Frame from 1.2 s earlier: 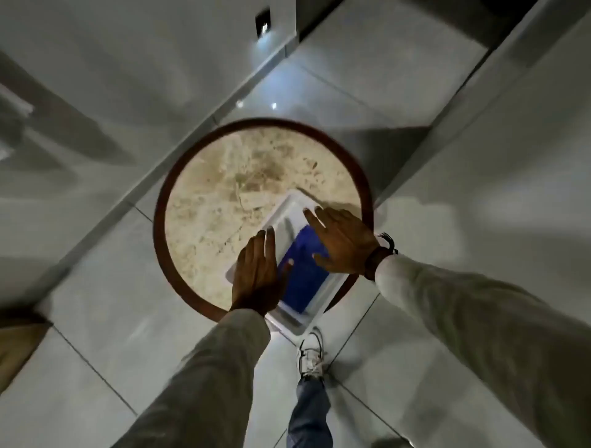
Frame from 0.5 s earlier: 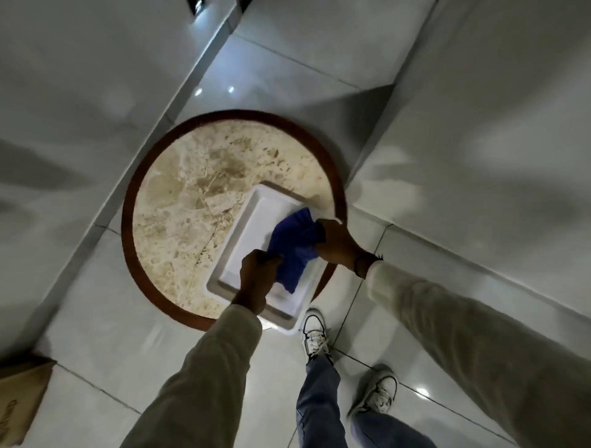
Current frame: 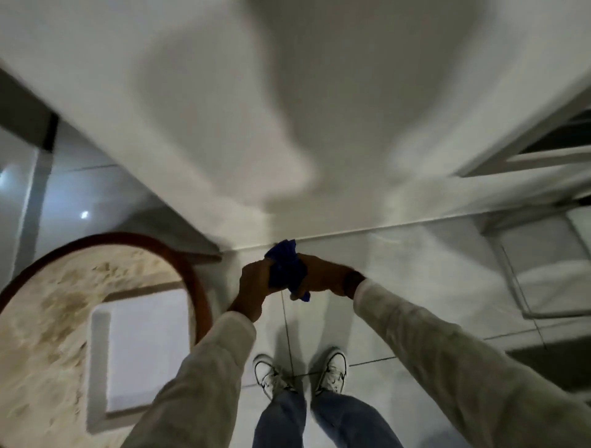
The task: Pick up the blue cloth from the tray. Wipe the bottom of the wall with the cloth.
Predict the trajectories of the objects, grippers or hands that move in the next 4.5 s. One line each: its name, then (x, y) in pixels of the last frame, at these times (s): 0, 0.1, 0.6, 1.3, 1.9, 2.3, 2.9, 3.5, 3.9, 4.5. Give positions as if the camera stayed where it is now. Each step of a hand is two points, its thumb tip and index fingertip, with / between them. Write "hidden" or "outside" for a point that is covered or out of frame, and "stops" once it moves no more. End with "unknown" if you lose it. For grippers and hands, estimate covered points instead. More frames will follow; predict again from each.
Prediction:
blue cloth: (287, 268) (327, 263) (342, 265) (318, 246) (329, 243) (307, 245) (311, 244) (310, 243) (306, 245) (299, 243)
left hand: (273, 267)/(281, 268) (302, 257)/(314, 262) (337, 248)/(343, 229) (335, 227)/(349, 219) (337, 230)/(352, 223) stops
right hand: (296, 297)/(288, 282) (329, 279)/(327, 267) (341, 264)/(344, 263) (309, 247)/(313, 243) (338, 238)/(330, 234) (317, 236)/(307, 235) (322, 238)/(314, 231) (301, 246)/(307, 240) (306, 244)/(306, 239) (299, 243)/(300, 239)

